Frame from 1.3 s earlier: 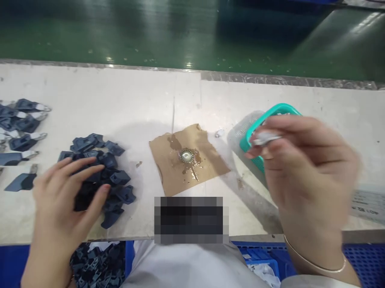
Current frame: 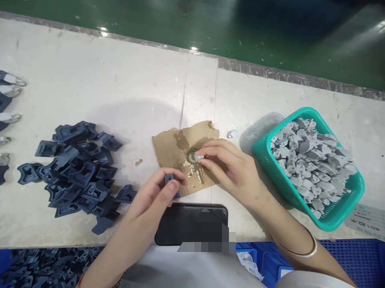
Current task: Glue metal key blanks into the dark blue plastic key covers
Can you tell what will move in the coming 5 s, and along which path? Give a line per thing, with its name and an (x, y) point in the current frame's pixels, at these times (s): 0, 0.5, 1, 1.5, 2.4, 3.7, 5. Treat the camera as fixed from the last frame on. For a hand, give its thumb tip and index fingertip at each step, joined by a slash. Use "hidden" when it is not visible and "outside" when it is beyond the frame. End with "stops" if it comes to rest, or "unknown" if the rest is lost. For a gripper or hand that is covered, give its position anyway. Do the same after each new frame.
light grey key blank: (198, 157) (201, 157) (197, 171) (193, 176) (200, 192) hidden hidden
dark blue plastic key cover: (171, 183) (183, 185) (184, 183) (183, 184) (189, 198) outside hidden
light grey key blank: hidden hidden hidden hidden hidden (290, 154) (215, 160)
left hand: (177, 177)/(184, 183) (189, 188)/(196, 186) (189, 185)/(191, 191) (189, 185)/(195, 187) (198, 200)/(199, 206) (7, 103)/outside (160, 194)/(155, 179)
right hand: (200, 160)/(195, 160) (203, 160)/(198, 158) (199, 172)/(198, 169) (195, 175)/(193, 176) (203, 195)/(203, 198) (288, 153)/(276, 150) (215, 153)/(219, 164)

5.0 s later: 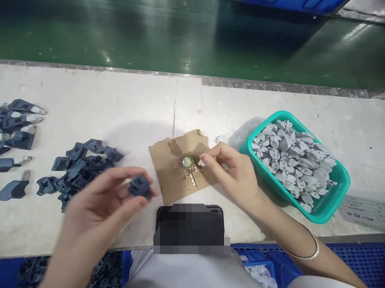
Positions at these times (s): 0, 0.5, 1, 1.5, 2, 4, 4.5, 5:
light grey key blank: (202, 162) (186, 163) (194, 166) (185, 180) (181, 181) hidden hidden hidden
dark blue plastic key cover: (140, 187) (172, 187) (178, 186) (177, 188) (175, 188) outside hidden hidden
left hand: (155, 193)/(150, 181) (179, 190)/(180, 182) (181, 188)/(187, 191) (178, 189)/(185, 196) (176, 186)/(182, 197) outside (21, 172)/outside (61, 162)/(62, 144)
right hand: (202, 156)/(207, 166) (187, 161)/(191, 169) (192, 156)/(196, 167) (184, 175)/(185, 180) (179, 176)/(183, 188) (255, 151)/(262, 151) unknown

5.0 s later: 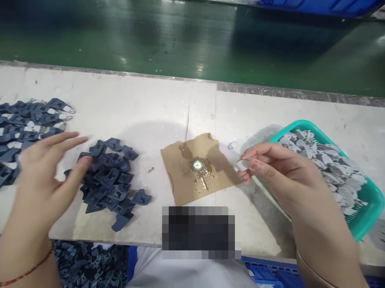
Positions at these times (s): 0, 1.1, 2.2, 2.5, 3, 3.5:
light grey key blank: (242, 165) (199, 165) (197, 177) (195, 179) (195, 181) (200, 180)
dark blue plastic key cover: hidden (180, 189) (187, 186) (187, 186) (188, 189) (190, 189)
left hand: (88, 157)/(88, 141) (184, 193)/(185, 179) (194, 189)/(183, 192) (195, 190)/(183, 193) (194, 191)/(191, 189) (195, 190)/(196, 194)
right hand: (246, 159)/(241, 161) (203, 166)/(203, 173) (198, 175)/(204, 180) (197, 176)/(200, 182) (197, 179)/(199, 186) (200, 178)/(209, 186)

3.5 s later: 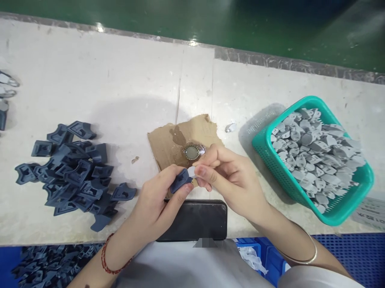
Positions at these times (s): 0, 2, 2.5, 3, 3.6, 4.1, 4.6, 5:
light grey key blank: hidden (227, 154) (214, 145) (208, 145) (189, 153) (198, 155) (186, 166) (185, 167)
right hand: (192, 169)/(204, 178) (225, 150)/(216, 150) (214, 143)/(209, 135) (209, 145)/(206, 140) (198, 157)/(187, 155) (198, 157)/(198, 150) (188, 169)/(186, 164) (189, 168)/(186, 169)

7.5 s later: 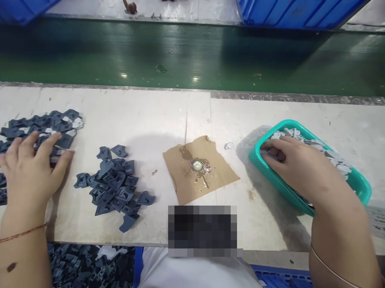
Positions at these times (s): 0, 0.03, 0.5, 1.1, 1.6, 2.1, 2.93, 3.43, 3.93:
light grey key blank: hidden hidden (274, 144) (216, 155) (198, 165) (200, 169) (197, 175) (200, 180) (199, 190)
dark blue plastic key cover: hidden hidden (102, 152) (164, 184) (187, 182) (189, 183) (190, 184) (189, 187) (189, 195)
left hand: (77, 149)/(57, 134) (78, 149)/(60, 134) (108, 155)/(101, 152) (170, 188)/(172, 185) (190, 185)/(195, 178) (191, 184)/(196, 180) (193, 185)/(196, 182) (193, 187)/(197, 187) (194, 197)/(200, 195)
right hand: (264, 154)/(261, 154) (264, 154)/(261, 154) (273, 147)/(278, 145) (214, 156)/(212, 152) (203, 167)/(195, 166) (203, 171)/(200, 166) (199, 176)/(195, 177) (202, 177)/(202, 180) (198, 187)/(204, 200)

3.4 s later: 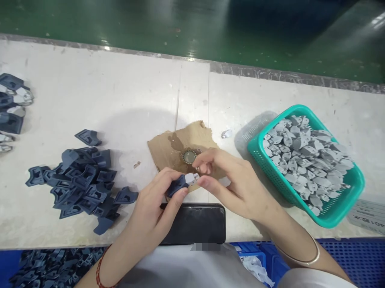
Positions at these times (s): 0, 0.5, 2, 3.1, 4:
light grey key blank: (191, 178) (190, 190) hidden hidden hidden
dark blue plastic key cover: (177, 186) (177, 196) hidden hidden hidden
light grey key blank: hidden hidden hidden (225, 152) (190, 157)
dark blue plastic key cover: hidden hidden hidden (110, 146) (180, 183)
left hand: (182, 185)/(187, 185) (183, 197)/(190, 196) (83, 155)/(89, 137) (116, 154)/(113, 139) (181, 185)/(188, 183)
right hand: (193, 176)/(194, 179) (188, 189)/(195, 201) (267, 144)/(262, 143) (224, 143)/(228, 155) (191, 155)/(197, 165)

